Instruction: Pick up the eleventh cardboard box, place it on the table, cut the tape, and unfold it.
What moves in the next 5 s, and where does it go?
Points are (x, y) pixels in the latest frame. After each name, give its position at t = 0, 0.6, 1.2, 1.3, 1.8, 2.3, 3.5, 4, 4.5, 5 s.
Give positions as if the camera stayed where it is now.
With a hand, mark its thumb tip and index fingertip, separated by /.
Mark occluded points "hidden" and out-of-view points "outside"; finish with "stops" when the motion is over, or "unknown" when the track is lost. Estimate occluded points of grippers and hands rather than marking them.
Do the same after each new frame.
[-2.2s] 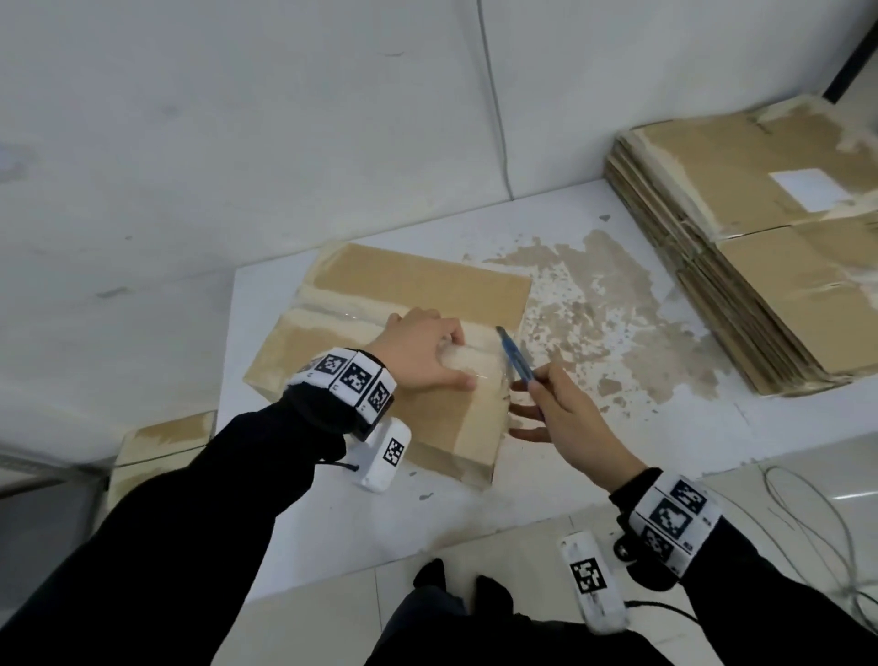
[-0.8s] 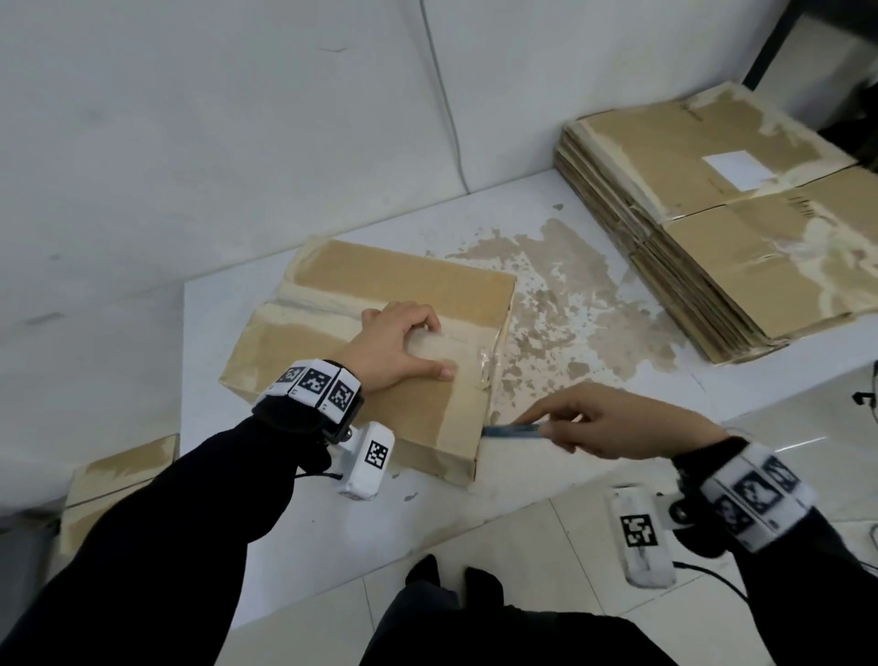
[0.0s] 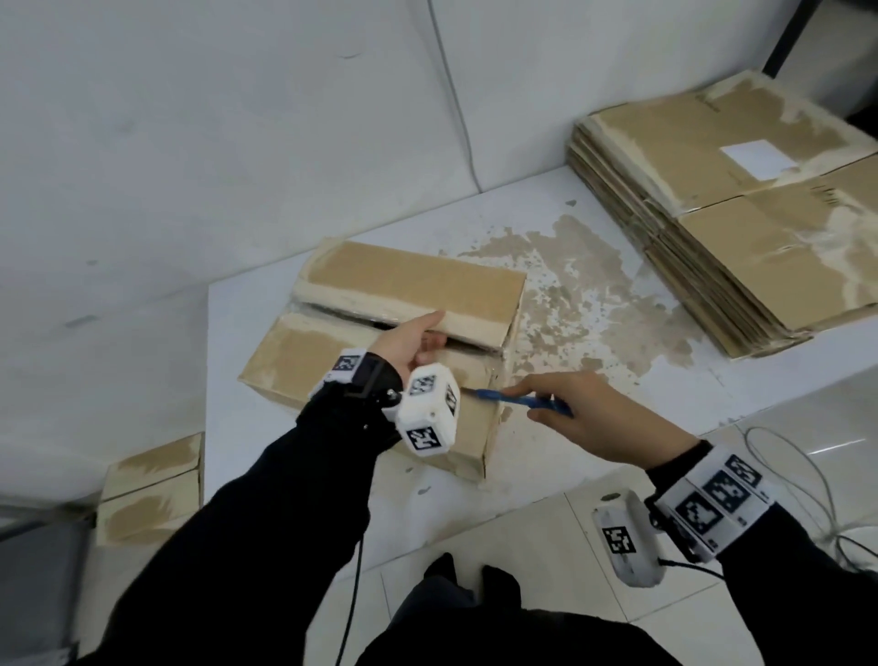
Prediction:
brown cardboard box with white label: (387, 343) (391, 339) (403, 345) (392, 339) (391, 348) (382, 374) (352, 340) (337, 335) (338, 346) (334, 366)
blue utility knife: (519, 400) (595, 362) (602, 375) stops
left hand: (444, 316)/(444, 336) (446, 293)/(444, 329) (357, 363)/(351, 379) (332, 432)/(359, 416) (380, 445)/(369, 422) (299, 430)/(292, 340) (377, 340)/(345, 263) (384, 317)/(383, 273) (448, 302)/(357, 257) (382, 404)/(330, 327)
right hand: (528, 407)/(501, 394) (612, 386)/(610, 366) (503, 309)/(490, 266) (505, 278)/(499, 233) (400, 336)/(401, 325) (497, 378)/(547, 347) (495, 353)/(467, 369) (385, 274)/(378, 226) (522, 339)/(531, 342) (361, 295)/(375, 248)

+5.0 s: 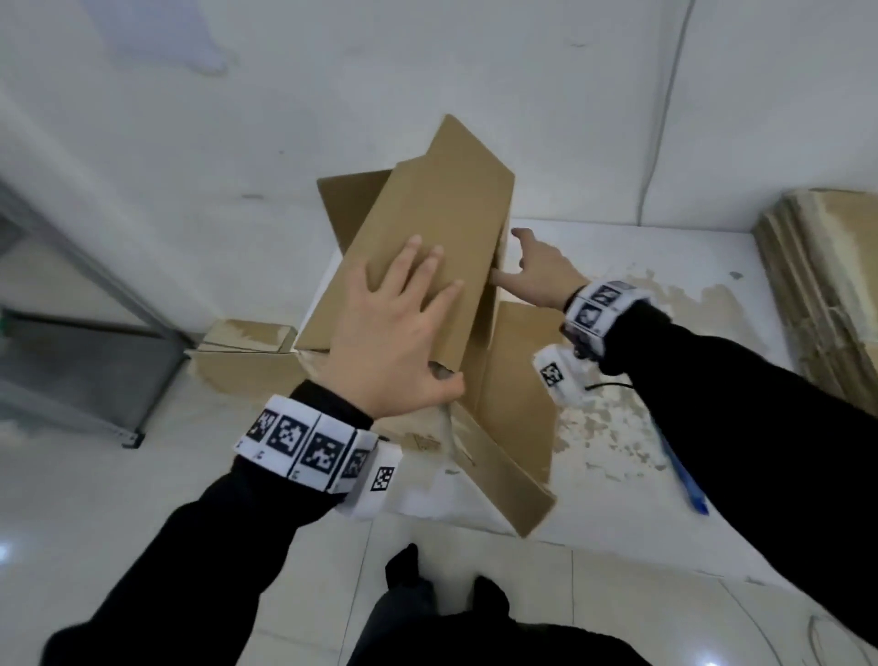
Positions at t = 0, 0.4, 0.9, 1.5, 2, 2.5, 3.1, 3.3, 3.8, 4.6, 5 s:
brown cardboard box with white label: (432, 323) (436, 331) (433, 280) (438, 309) (427, 297) (440, 299) (436, 318) (442, 336) (676, 323) outside outside
left hand: (462, 376)/(448, 287) (455, 413)/(446, 337) (501, 293)/(489, 249) (469, 385)/(497, 354) (407, 334)/(405, 323) (468, 296)/(465, 267) (377, 321)/(343, 314) (371, 324)/(346, 333) (507, 281)/(485, 295) (851, 298)/(802, 301) (871, 326)/(829, 288)
right hand: (483, 272)/(514, 235) (567, 258)/(582, 289) (565, 353)/(535, 350) (476, 390)/(497, 360) (494, 354)/(513, 334) (462, 294)/(476, 274) (547, 354)/(573, 350) (565, 360)/(582, 361) (802, 339)/(813, 328) outside outside

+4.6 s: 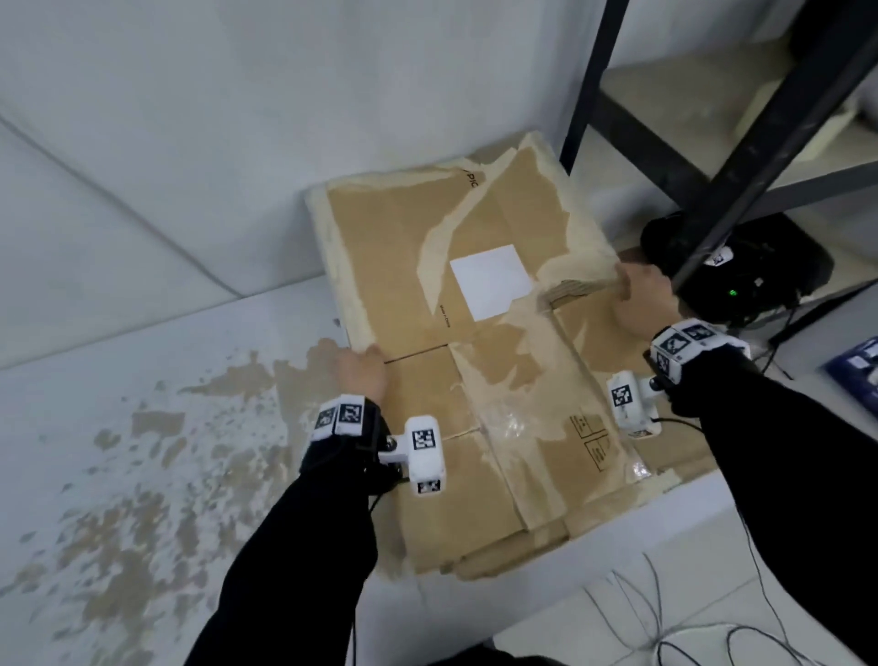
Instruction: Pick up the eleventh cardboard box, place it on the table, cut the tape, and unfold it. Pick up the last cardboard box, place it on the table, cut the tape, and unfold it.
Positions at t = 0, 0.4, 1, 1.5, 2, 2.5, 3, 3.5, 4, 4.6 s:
brown cardboard box with white label: (497, 336) (517, 346) (521, 321) stops
left hand: (373, 345)/(355, 353) (409, 358)/(373, 330) outside outside outside outside outside outside outside outside
right hand: (620, 299)/(619, 267) (554, 387)/(575, 330) (476, 569)/(459, 571) outside outside outside outside outside outside outside

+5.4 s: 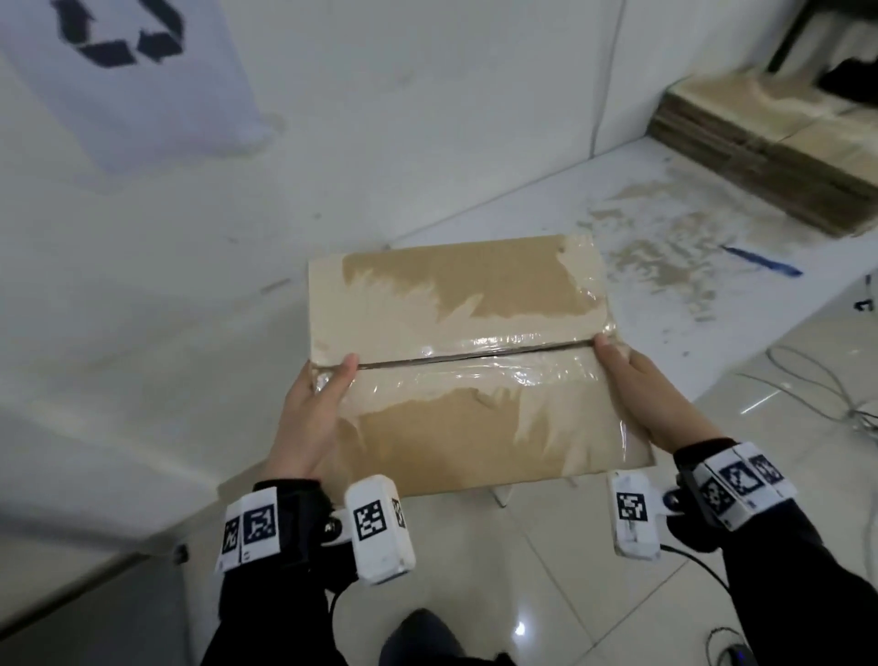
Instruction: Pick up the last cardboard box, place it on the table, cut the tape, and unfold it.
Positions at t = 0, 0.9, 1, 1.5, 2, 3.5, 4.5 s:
brown cardboard box with torn tape marks: (473, 361) (649, 227) (655, 226) (668, 200) (691, 181) (627, 212) (600, 225)
blue utility knife: (763, 261) (763, 261) (763, 261) (763, 261) (763, 261) (656, 147) (558, 168)
left hand: (361, 349)/(353, 356) (593, 212)/(569, 234) (601, 209)/(562, 223) (761, 224)/(707, 189) (770, 213)/(753, 169) (619, 220)/(583, 217) (601, 212)/(553, 209)
right hand: (597, 333)/(577, 360) (733, 185)/(718, 211) (734, 189)/(715, 213) (765, 197)/(752, 203) (801, 180)/(760, 198) (670, 152)/(649, 154) (564, 159)/(563, 170)

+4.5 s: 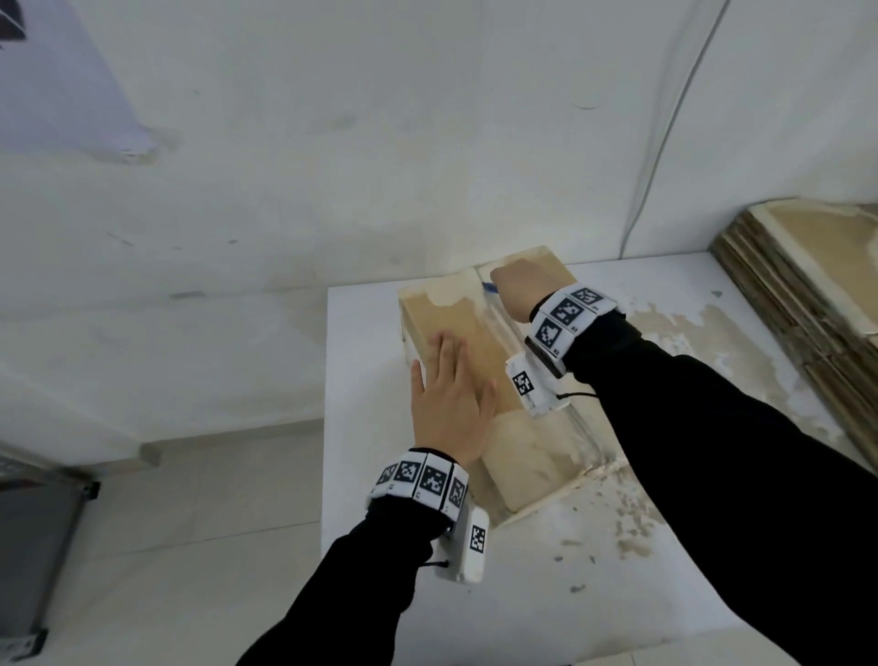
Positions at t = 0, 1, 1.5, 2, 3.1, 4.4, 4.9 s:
brown cardboard box with torn tape marks: (505, 384) (537, 379) (514, 376) (545, 383) (545, 384) (578, 399) (607, 412)
blue utility knife: (491, 287) (682, 445) (546, 364) (623, 473) (674, 550) (693, 501) (845, 476)
left hand: (491, 377)/(461, 337) (487, 373)/(461, 335) (485, 375)/(460, 336) (494, 375)/(482, 339) (595, 427)/(571, 403) (601, 398)/(596, 410) (606, 436)/(585, 428)
right hand: (499, 279)/(503, 289) (692, 453)/(660, 451) (561, 345)/(556, 355) (680, 515)/(633, 451) (693, 570)/(660, 529) (703, 520)/(656, 461) (804, 471)/(775, 449)

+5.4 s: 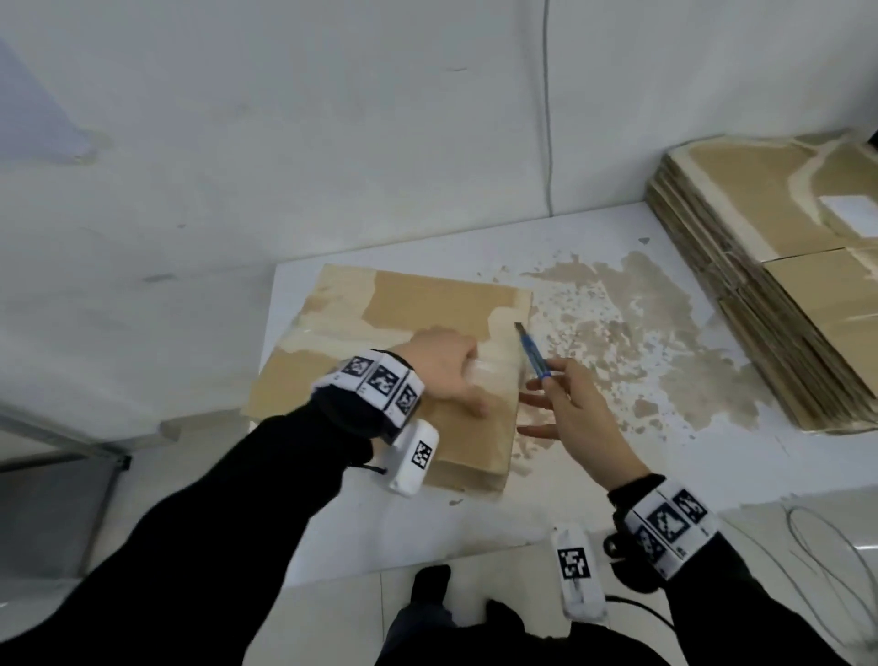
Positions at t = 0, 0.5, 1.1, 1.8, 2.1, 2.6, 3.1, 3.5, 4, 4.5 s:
brown cardboard box with torn tape marks: (398, 371) (403, 364) (408, 362) (406, 357) (408, 360) (407, 387) (404, 366) (394, 363) (388, 371) (339, 328)
blue utility knife: (534, 354) (554, 394) (567, 398) (615, 326) (608, 413) (612, 419) (616, 424) stops
left hand: (492, 410)/(470, 369) (500, 418)/(479, 370) (495, 376)/(462, 382) (462, 324)/(472, 342) (479, 341)/(470, 356) (380, 448)/(408, 422) (399, 453)/(394, 419) (393, 455)/(388, 419) (283, 447)/(261, 358) (395, 333)/(364, 224)
right hand: (547, 373)/(537, 363) (579, 400)/(548, 392) (579, 407)/(553, 388) (627, 344)/(617, 317) (627, 450)/(622, 430) (508, 349)/(491, 330) (475, 283)/(484, 264) (469, 296)/(483, 304) (512, 385)/(511, 378) (413, 474)/(459, 431)

